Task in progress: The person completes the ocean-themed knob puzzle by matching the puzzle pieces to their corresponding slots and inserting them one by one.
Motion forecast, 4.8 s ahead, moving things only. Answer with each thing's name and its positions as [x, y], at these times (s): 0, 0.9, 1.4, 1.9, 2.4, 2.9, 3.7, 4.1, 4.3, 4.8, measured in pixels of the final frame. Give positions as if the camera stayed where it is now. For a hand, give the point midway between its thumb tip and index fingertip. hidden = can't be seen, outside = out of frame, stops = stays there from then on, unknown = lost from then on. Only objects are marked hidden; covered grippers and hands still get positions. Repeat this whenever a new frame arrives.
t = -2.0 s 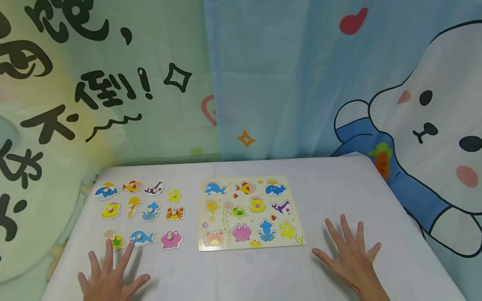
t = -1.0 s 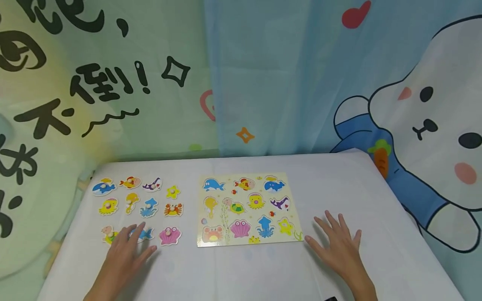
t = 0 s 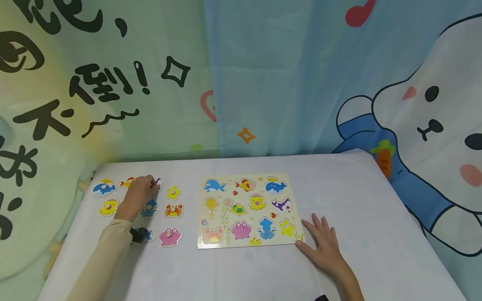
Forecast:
purple and white whale puzzle piece: [154, 185] [156, 185] [185, 181] [255, 195] [285, 205] [286, 205] hidden hidden hidden hidden
left hand: [171, 185] [169, 187] [197, 183] [264, 195] [293, 207] stops

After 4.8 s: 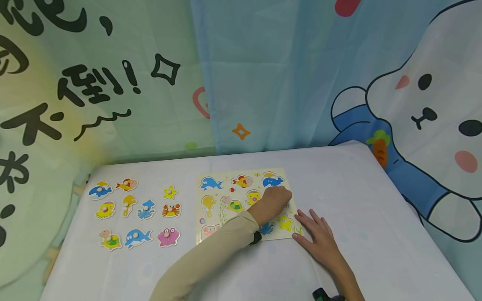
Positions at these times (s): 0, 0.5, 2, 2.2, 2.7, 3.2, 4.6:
left hand: [295, 201] [296, 200] [286, 235] [266, 253] [224, 253] [199, 251] [179, 252]

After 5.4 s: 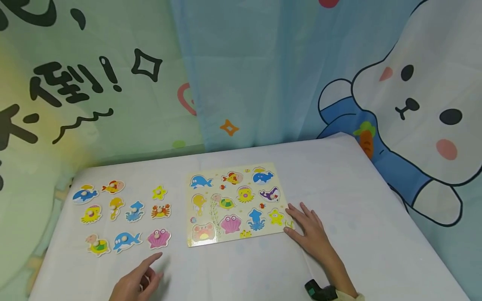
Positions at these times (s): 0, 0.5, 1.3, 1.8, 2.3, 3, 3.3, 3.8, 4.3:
blue whale puzzle piece with yellow spout: [85, 195] [85, 195] [85, 195] [85, 195] [85, 195] [85, 193] [85, 192] [85, 193] [95, 186]
left hand: [176, 261] [173, 262] [168, 261] [150, 239] [98, 198] [99, 196] [103, 191] [101, 191] [110, 186]

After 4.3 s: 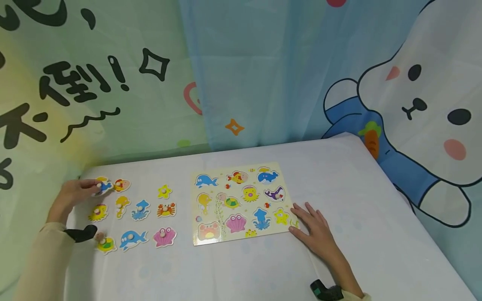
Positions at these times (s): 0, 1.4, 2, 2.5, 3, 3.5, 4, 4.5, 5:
blue whale puzzle piece with yellow spout: [102, 185] [197, 186] [233, 182] [261, 180] [269, 176] stops
left hand: [115, 185] [207, 186] [241, 182] [269, 179] [277, 174] stops

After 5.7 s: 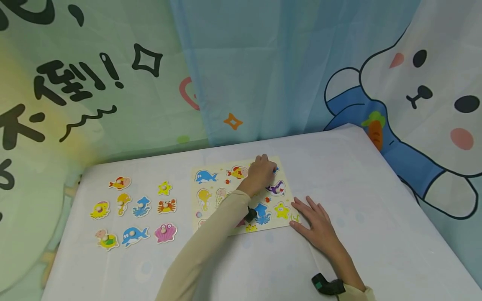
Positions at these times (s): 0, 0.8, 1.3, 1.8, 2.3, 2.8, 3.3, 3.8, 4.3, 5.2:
left hand: [284, 171] [240, 236] [205, 267] [200, 269] [191, 262] [171, 237] [155, 209] [158, 203] stops

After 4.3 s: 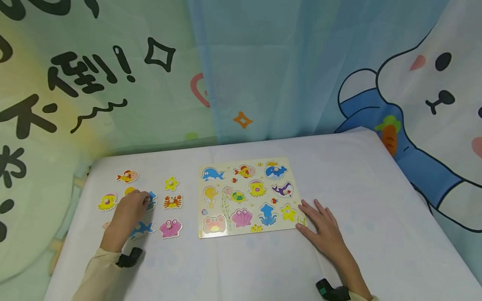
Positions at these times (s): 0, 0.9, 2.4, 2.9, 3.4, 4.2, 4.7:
blue squid puzzle piece: [149, 200] [150, 200] [152, 195] [230, 209] [270, 215] stops
left hand: [164, 199] [164, 199] [166, 196] [239, 207] [278, 212] stops

